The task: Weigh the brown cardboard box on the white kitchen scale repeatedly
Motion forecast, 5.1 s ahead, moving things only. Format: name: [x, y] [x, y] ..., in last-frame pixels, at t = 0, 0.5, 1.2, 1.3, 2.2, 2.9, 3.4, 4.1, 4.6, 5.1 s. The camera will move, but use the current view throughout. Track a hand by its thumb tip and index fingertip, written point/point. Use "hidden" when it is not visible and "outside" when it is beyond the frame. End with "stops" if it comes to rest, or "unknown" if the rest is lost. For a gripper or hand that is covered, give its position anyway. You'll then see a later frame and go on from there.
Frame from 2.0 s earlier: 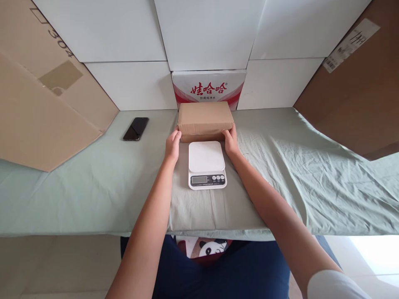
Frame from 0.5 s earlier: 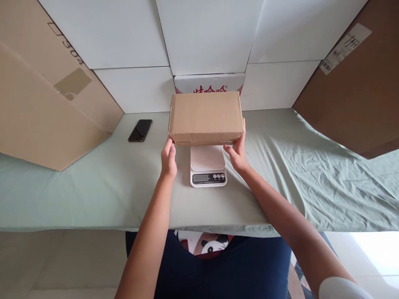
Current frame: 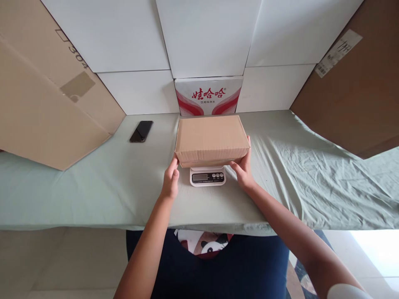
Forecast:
left hand: [176, 169]/[180, 150] [176, 168]/[180, 149] [176, 169]/[179, 150] [177, 169]/[179, 150] [163, 166]/[164, 147] [165, 164]/[167, 146] unknown
right hand: [230, 162]/[246, 137] [227, 163]/[243, 138] [228, 161]/[243, 138] [228, 161]/[243, 138] [251, 145]/[255, 135] [255, 141]/[258, 134] [253, 141]/[255, 134] [251, 141]/[251, 135] [250, 142]/[250, 135] [246, 146]/[244, 137]

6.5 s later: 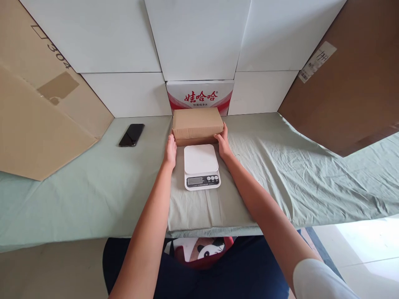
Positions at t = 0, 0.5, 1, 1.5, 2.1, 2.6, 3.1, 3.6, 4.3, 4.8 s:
small brown cardboard box: [198, 125] [198, 126] [198, 126] [198, 126] [201, 135] [202, 143] stops
left hand: [169, 134]/[175, 127] [160, 135]/[164, 129] [167, 135]/[174, 130] unknown
right hand: [215, 134]/[220, 121] [224, 132]/[230, 124] [218, 134]/[222, 125] [214, 135]/[214, 128] [220, 157]/[226, 138] [222, 163]/[228, 144] [235, 155]/[234, 140] unknown

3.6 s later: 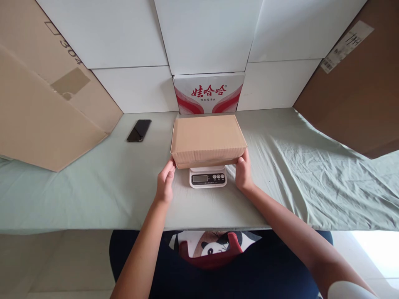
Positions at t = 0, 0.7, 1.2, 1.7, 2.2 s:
left hand: [170, 170]/[176, 154] [157, 162]/[162, 150] [160, 159]/[168, 146] stops

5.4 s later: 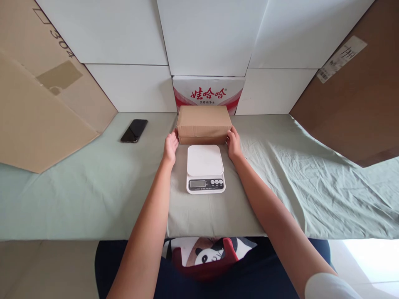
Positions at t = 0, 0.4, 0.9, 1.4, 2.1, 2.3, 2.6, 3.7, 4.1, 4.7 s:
small brown cardboard box: [204, 125] [204, 125] [202, 120] [207, 142] [206, 146] stops
left hand: [168, 132]/[178, 128] [172, 133]/[181, 129] [173, 140]/[178, 129] [175, 178]/[175, 155] [174, 181]/[172, 158] [174, 181]/[172, 158] [174, 180]/[172, 158] [152, 173]/[150, 155] [154, 173]/[155, 155] [160, 172]/[162, 154]

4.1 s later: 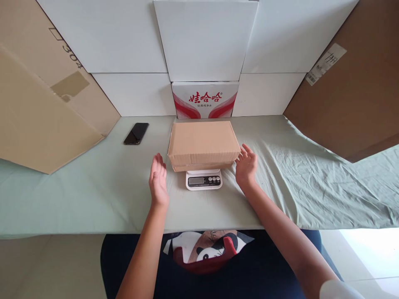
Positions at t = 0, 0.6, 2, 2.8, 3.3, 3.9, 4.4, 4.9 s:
small brown cardboard box: [203, 145] [203, 145] [207, 116] [202, 128] stops
left hand: [155, 170]/[156, 154] [161, 169]/[163, 153] [171, 131]/[181, 128] [171, 134]/[179, 130] [172, 134]/[179, 131] [172, 133]/[178, 130] [173, 133]/[179, 130] [170, 134]/[175, 130]
right hand: [249, 150]/[243, 145] [247, 150]/[239, 146] [229, 132]/[235, 115] [218, 137]/[220, 125] [220, 137]/[219, 126] [220, 137]/[219, 127] [220, 137]/[219, 127] [218, 141]/[219, 128]

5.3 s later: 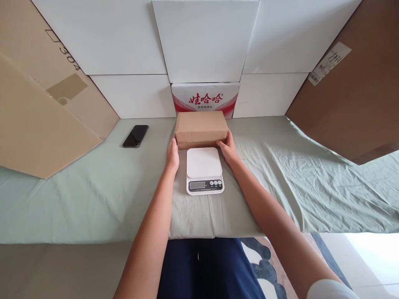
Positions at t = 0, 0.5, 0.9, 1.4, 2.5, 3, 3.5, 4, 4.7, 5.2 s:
small brown cardboard box: [201, 130] [202, 129] [203, 125] [203, 133] [205, 148] stops
left hand: [174, 137]/[179, 132] [181, 143]/[181, 137] [182, 140]/[180, 133] [178, 162]/[172, 145] [168, 175]/[159, 157] [175, 174]/[175, 160] [177, 175]/[176, 161] [158, 173]/[158, 158] [169, 174]/[168, 159] [175, 175]/[173, 159]
right hand: [217, 142]/[221, 127] [217, 142]/[219, 129] [217, 143]/[224, 125] [223, 157]/[235, 134] [242, 164]/[253, 145] [248, 155]/[244, 146] [235, 163]/[233, 146] [251, 154]/[248, 144] [241, 160]/[236, 148] [238, 161]/[235, 147]

